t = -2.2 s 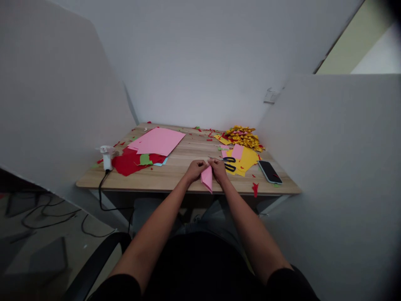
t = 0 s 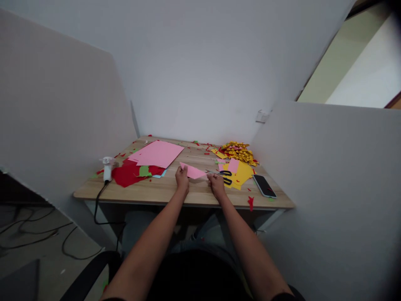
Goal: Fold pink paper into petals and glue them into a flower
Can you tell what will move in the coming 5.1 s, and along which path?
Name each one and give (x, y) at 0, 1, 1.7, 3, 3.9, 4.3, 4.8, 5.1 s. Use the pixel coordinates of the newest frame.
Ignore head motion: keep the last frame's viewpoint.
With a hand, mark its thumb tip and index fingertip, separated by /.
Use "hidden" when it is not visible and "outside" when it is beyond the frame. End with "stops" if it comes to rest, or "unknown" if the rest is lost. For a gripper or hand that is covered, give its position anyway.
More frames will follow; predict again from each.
folded pink paper petal: (194, 172) (209, 169) (210, 170) (207, 173) (198, 169) (200, 168) (207, 169) (209, 169)
left hand: (187, 165)/(186, 163) (201, 173)/(200, 172) (203, 175)/(202, 173) (204, 175)/(205, 173) (200, 171)/(201, 170) (199, 171)/(200, 169) (201, 172)/(201, 169) (202, 173)/(203, 172)

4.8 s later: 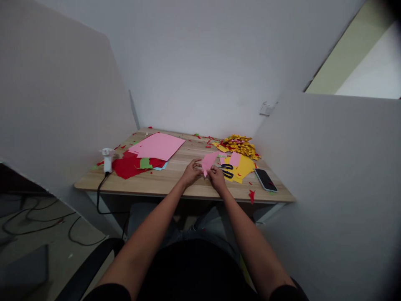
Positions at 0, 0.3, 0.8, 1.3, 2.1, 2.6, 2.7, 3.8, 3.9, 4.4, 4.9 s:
right hand: (206, 169)/(205, 167) (207, 168)/(206, 166) (207, 168)/(206, 165) (208, 167)/(208, 165) (216, 164)/(218, 162) (216, 164)/(215, 163) (215, 164)/(215, 164) (220, 164)/(218, 164) (221, 164)/(217, 165) (214, 164)/(214, 164) (211, 168)/(210, 167)

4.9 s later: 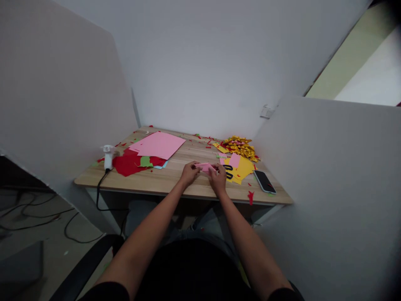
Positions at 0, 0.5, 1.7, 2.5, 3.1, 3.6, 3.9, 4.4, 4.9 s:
folded pink paper petal: (206, 168) (206, 168) (203, 171) (196, 183) (194, 183) (194, 183) (194, 183) (196, 184) (198, 185)
left hand: (202, 166)/(201, 164) (205, 165)/(205, 166) (195, 167)/(192, 165) (191, 188)/(192, 183) (186, 188)/(191, 183) (187, 187)/(193, 183) (186, 188)/(191, 183) (189, 189)/(194, 184) (195, 194)/(197, 184)
right hand: (211, 168)/(211, 167) (209, 168)/(208, 168) (201, 176)/(199, 181) (201, 189)/(196, 185) (197, 183)/(197, 185) (196, 180)/(198, 183) (196, 180)/(198, 183) (199, 181)/(202, 183) (201, 182)/(203, 184)

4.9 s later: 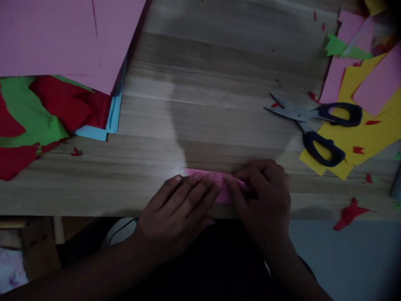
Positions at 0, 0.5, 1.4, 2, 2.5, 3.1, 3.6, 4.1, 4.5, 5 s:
folded pink paper petal: (219, 184) (225, 186) (218, 184) (225, 189) (226, 184) (241, 240) hidden hidden hidden hidden
left hand: (212, 215)/(218, 187) (213, 207)/(218, 185) (204, 209)/(214, 188) (199, 210)/(205, 188) (188, 200)/(204, 187) (219, 256)/(217, 238) unknown
right hand: (231, 176)/(236, 184) (244, 193)/(240, 181) (228, 203)/(223, 185) (227, 225)/(238, 201) (246, 202)/(256, 183) (240, 230)/(249, 224) unknown

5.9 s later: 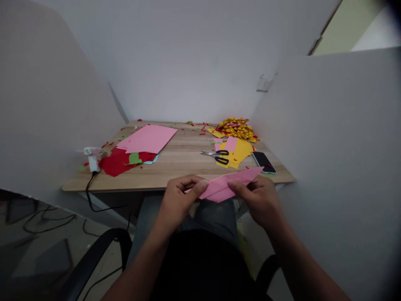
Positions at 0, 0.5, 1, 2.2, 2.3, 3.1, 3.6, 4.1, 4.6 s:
folded pink paper petal: (226, 186) (229, 190) (214, 172) (216, 196) (209, 207) (209, 201) (210, 206) (205, 213) (210, 211)
left hand: (212, 183)/(210, 192) (226, 201)/(232, 215) (216, 181)/(211, 205) (200, 182)/(198, 187) (197, 181)/(195, 185) (195, 176)/(202, 176) (203, 182)/(201, 171) (206, 189)/(205, 174) (209, 191)/(213, 178)
right hand: (228, 180)/(227, 185) (230, 182)/(234, 196) (240, 176)/(237, 170) (216, 206)/(206, 187) (218, 223)/(197, 203) (220, 197)/(204, 195) (219, 208)/(203, 211) (209, 221)/(201, 219) (212, 218)/(204, 221)

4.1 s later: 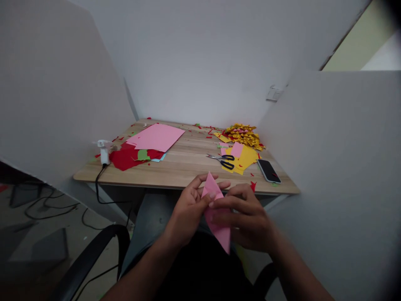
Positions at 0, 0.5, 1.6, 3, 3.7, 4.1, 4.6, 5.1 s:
folded pink paper petal: (217, 214) (222, 213) (226, 205) (236, 207) (242, 215) (235, 217) (228, 210) (232, 220)
left hand: (220, 191)/(217, 177) (222, 193)/(226, 181) (225, 195)/(228, 194) (228, 196)/(236, 192) (234, 203)/(238, 197) (225, 204)/(229, 197) (218, 193)/(222, 193) (223, 204)/(226, 195)
right hand: (219, 222)/(212, 220) (223, 220)/(215, 222) (229, 203)/(242, 219) (234, 204)/(249, 219) (242, 211)/(256, 230) (238, 214)/(253, 236) (229, 206)/(237, 220) (234, 210)/(243, 214)

